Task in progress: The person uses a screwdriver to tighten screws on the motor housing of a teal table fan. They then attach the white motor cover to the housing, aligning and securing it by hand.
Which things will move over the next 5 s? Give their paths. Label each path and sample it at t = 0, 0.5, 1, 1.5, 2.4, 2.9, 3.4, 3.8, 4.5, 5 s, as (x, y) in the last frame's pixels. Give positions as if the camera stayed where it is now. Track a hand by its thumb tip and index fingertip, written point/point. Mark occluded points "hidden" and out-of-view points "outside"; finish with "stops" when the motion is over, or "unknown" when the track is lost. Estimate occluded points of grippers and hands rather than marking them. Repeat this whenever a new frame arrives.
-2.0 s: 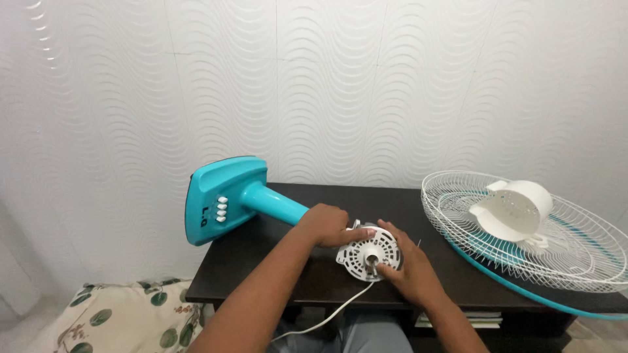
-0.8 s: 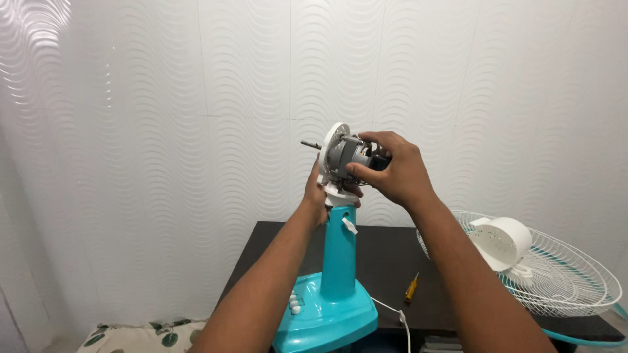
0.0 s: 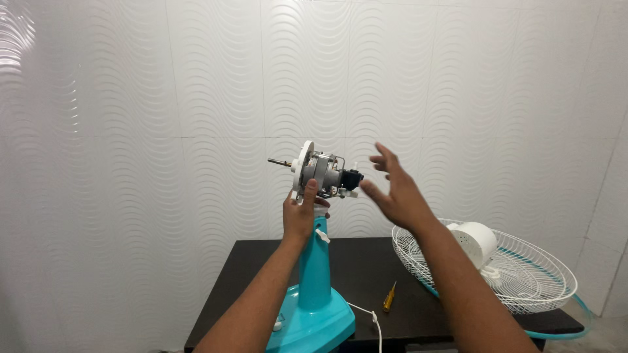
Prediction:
teal table fan body with motor: (315, 260) (306, 255) (299, 253) (290, 249) (239, 296) (239, 296) (239, 296) (262, 266) stops
white plastic motor cover: (475, 244) (439, 235) (419, 197) (389, 178) (397, 211) (367, 195) (391, 180) (367, 175) (341, 169) (311, 166)
left hand: (313, 181)/(320, 189) (284, 175)/(299, 188) (281, 174)/(298, 188) (284, 176)/(294, 182) (375, 236)/(353, 185) (354, 224)/(359, 219) (301, 172)/(286, 170) (277, 143)/(269, 132) (276, 145)/(283, 157) (271, 145)/(280, 161)
right hand: (361, 182)/(379, 144) (434, 227)/(436, 199) (443, 178)/(443, 172) (388, 134)/(382, 131) (387, 164)/(387, 160) (397, 176)/(394, 145) (407, 202)/(439, 165) (389, 184)/(409, 164) (368, 170)/(385, 150) (333, 172)/(357, 149)

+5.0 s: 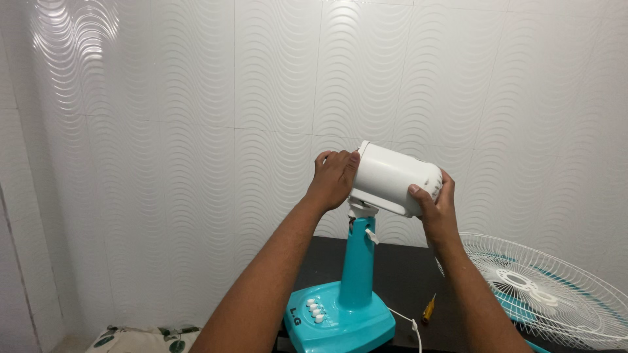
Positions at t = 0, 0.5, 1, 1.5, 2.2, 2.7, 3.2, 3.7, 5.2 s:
teal table fan body with motor: (358, 261) (355, 262) (356, 260) (354, 260) (354, 261) (353, 253) (313, 242) (328, 235) (327, 231)
white plastic motor cover: (395, 179) (394, 180) (397, 180) (394, 179) (393, 182) (393, 170) (405, 207) (403, 263) (399, 276)
left hand: (355, 154)/(355, 171) (367, 166)/(358, 150) (378, 175)/(359, 156) (376, 171)/(355, 150) (365, 160)/(359, 160) (362, 161)/(354, 161) (396, 213)/(381, 186) (399, 266)/(394, 217) (378, 291)/(392, 236)
right hand: (412, 189)/(435, 170) (407, 200)/(432, 168) (412, 206)/(424, 160) (405, 203)/(418, 160) (401, 202)/(422, 157) (401, 195)/(422, 152) (398, 244)/(425, 192) (385, 275)/(417, 243) (378, 290)/(407, 257)

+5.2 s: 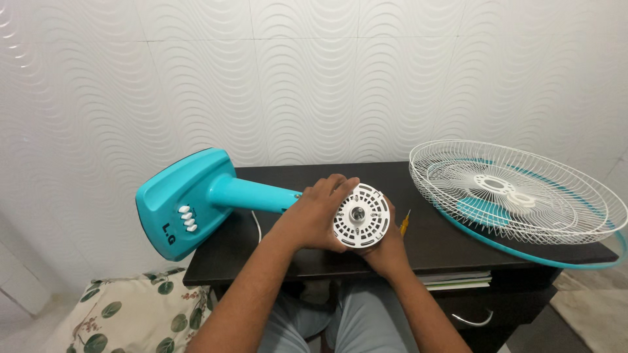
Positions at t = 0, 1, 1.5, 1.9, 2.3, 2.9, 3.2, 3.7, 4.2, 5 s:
teal table fan body with motor: (257, 196) (249, 194) (225, 225) (221, 232) (222, 231) (208, 218) (227, 188) (248, 189) (241, 195) (277, 173)
white plastic motor cover: (368, 224) (338, 193) (324, 197) (323, 197) (324, 195) (321, 196) (335, 190) (352, 188) (347, 188) (376, 186)
left hand: (343, 248)/(356, 178) (324, 244)/(347, 196) (308, 252)/(291, 218) (311, 252)/(287, 222) (311, 251)/(292, 219) (288, 240)/(286, 215) (293, 218)/(296, 203) (315, 207)/(315, 198) (311, 237)/(316, 170) (329, 220)/(344, 173)
right hand: (346, 241)/(378, 196) (358, 226)/(366, 197) (353, 227)/(356, 201) (343, 192)/(357, 190) (328, 202)/(349, 190) (328, 209)/(347, 192) (343, 208)/(365, 189) (353, 207)/(376, 187) (350, 205)/(373, 186) (368, 202)/(402, 184)

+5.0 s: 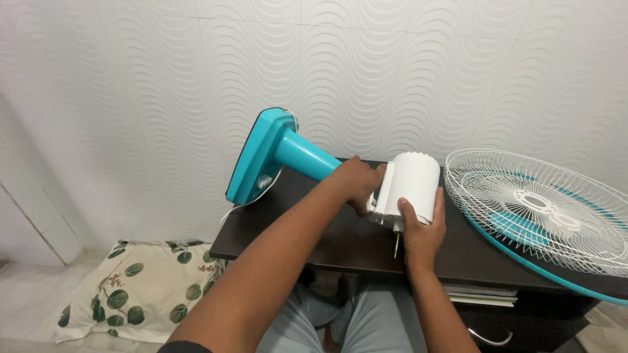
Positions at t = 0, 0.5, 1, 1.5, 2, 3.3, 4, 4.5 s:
teal table fan body with motor: (312, 160) (326, 153) (320, 157) (315, 150) (312, 147) (304, 143) stops
white plastic motor cover: (410, 186) (416, 186) (407, 183) (394, 187) (388, 191) (379, 189) stops
left hand: (357, 214)/(379, 170) (370, 208)/(347, 160) (370, 181)/(368, 182) (359, 170)/(358, 176) (342, 164)/(347, 168) (328, 158)/(338, 166) stops
right hand: (401, 200)/(438, 188) (401, 201)/(443, 191) (395, 198)/(434, 188) (401, 198)/(419, 196) (396, 198)/(418, 190) (378, 192)/(409, 182) (382, 192)/(409, 191) (382, 196)/(404, 184)

